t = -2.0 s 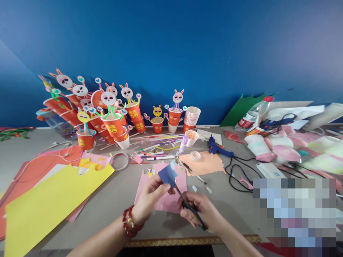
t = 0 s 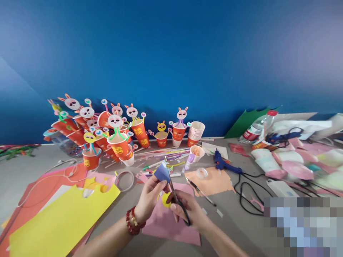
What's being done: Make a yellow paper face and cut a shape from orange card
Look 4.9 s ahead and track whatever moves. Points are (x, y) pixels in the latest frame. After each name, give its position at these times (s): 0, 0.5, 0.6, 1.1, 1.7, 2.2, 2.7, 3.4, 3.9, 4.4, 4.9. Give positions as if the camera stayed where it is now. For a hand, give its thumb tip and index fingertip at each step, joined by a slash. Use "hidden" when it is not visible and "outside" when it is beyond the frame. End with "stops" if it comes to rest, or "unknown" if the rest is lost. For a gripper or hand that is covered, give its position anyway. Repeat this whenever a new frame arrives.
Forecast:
black-handled scissors: (176, 198) (187, 199) (194, 194) (191, 185) (177, 187) (190, 181) (188, 209) (183, 206) (180, 199) (175, 185) (185, 182)
blue printed card scrap: (162, 173) (160, 170) (161, 171) (166, 180) (168, 188) (172, 179) (172, 175) (174, 182) (173, 178) (174, 167) (174, 167)
small blue card cutout: hidden hidden hidden hidden hidden hidden hidden hidden hidden (159, 172) (168, 181)
left hand: (166, 181)/(167, 186) (165, 179)/(166, 180) (166, 180)/(166, 183) (168, 189)/(171, 194) (165, 194)/(169, 198) (167, 181)/(164, 187) (164, 179)/(161, 183) (168, 185)/(165, 190) (166, 181)/(163, 185) (159, 170)/(156, 174) (167, 181)/(165, 188)
right hand: (172, 206)/(168, 204) (182, 211)/(181, 205) (185, 200)/(184, 192) (178, 182)/(180, 169) (174, 193)/(169, 180) (178, 179)/(182, 165) (184, 221)/(181, 222) (176, 217)/(177, 216) (174, 206)/(176, 210) (167, 191)/(171, 191) (170, 184)/(174, 173)

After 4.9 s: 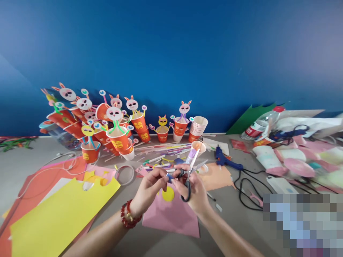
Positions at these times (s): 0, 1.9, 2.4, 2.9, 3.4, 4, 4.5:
black-handled scissors: (188, 178) hidden (176, 193) stops

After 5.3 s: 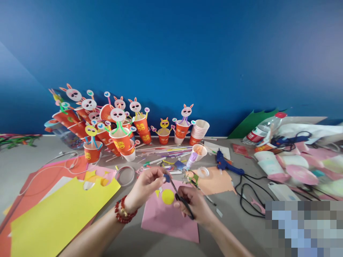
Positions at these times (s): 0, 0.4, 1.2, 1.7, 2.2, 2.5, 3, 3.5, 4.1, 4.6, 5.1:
black-handled scissors: (178, 196) (179, 193) (185, 175) (182, 185) (181, 196) (181, 196) (182, 196) (182, 194) stops
left hand: (167, 178)/(161, 183) (167, 175)/(160, 180) (170, 181)/(168, 185) (169, 180)/(165, 182) (171, 184)/(165, 187) (171, 185)/(166, 187) (170, 184)/(165, 186) (169, 183)/(164, 186) (167, 181)/(163, 184) (164, 178)/(162, 182) (162, 177)/(162, 180)
right hand: (171, 205)/(185, 203) (171, 201)/(187, 198) (172, 180)/(178, 176) (175, 193)/(181, 192) (177, 207)/(186, 202) (178, 207)/(187, 202) (180, 205)/(188, 201) (180, 205)/(191, 198) (179, 205)/(193, 197) stops

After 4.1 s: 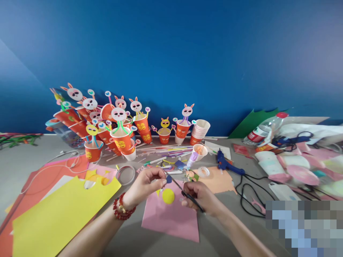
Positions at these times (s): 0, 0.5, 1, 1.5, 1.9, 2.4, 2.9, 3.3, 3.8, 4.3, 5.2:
black-handled scissors: (184, 193) (185, 193) (186, 193) (186, 193) (190, 184) (180, 176) (186, 181) (188, 177) (179, 188) (175, 193) (175, 191)
small blue card cutout: (168, 179) (167, 179) (167, 178) (167, 178) (165, 175) (170, 185) (172, 177) (172, 179) (167, 172) stops
left hand: (168, 180)/(164, 184) (164, 177)/(162, 181) (162, 176)/(163, 179) (161, 175)/(163, 178) (159, 173)/(161, 177) (167, 180)/(165, 185) (172, 180)/(169, 184) (170, 181)/(169, 185) (166, 172)/(165, 177) stops
right hand: (180, 204)/(194, 197) (180, 205)/(194, 196) (181, 205)/(195, 196) (181, 205)/(195, 195) (181, 192)/(194, 189) (168, 187)/(173, 179) (172, 179)/(178, 176) (173, 179)/(179, 174) (173, 193)/(176, 193) (171, 199)/(174, 201) (171, 198)/(175, 200)

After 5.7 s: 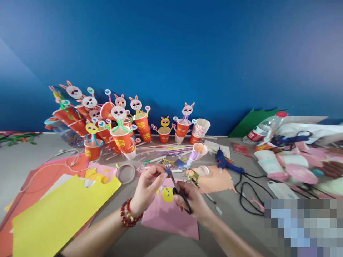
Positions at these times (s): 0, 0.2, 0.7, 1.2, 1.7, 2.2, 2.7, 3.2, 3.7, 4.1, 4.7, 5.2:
right hand: (173, 198)/(182, 198) (174, 198)/(184, 197) (176, 200)/(184, 197) (175, 201)/(182, 197) (176, 201)/(183, 197) (177, 201)/(185, 197) (177, 200)/(188, 195) (178, 200)/(189, 194) (176, 200)/(188, 196) (176, 200)/(187, 196) (179, 200)/(189, 195) (179, 200)/(190, 196)

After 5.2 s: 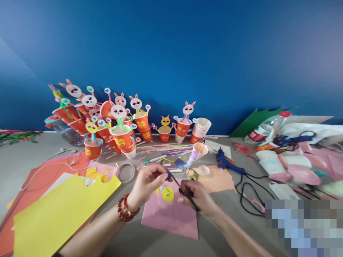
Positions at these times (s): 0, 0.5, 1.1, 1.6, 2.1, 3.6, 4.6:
black-handled scissors: (183, 191) (183, 191) (182, 191) (182, 190) (190, 177) (185, 173) (181, 180)
left hand: (169, 173)/(167, 178) (167, 174)/(167, 177) (167, 175)/(168, 178) (167, 174)/(168, 177) (170, 173)/(168, 178) (173, 180)/(169, 183) (167, 174)/(167, 178)
right hand: (179, 201)/(190, 196) (179, 201)/(191, 195) (177, 202)/(189, 196) (175, 201)/(191, 194) (176, 185)/(180, 178) (173, 180)/(178, 174) (170, 186)/(177, 184)

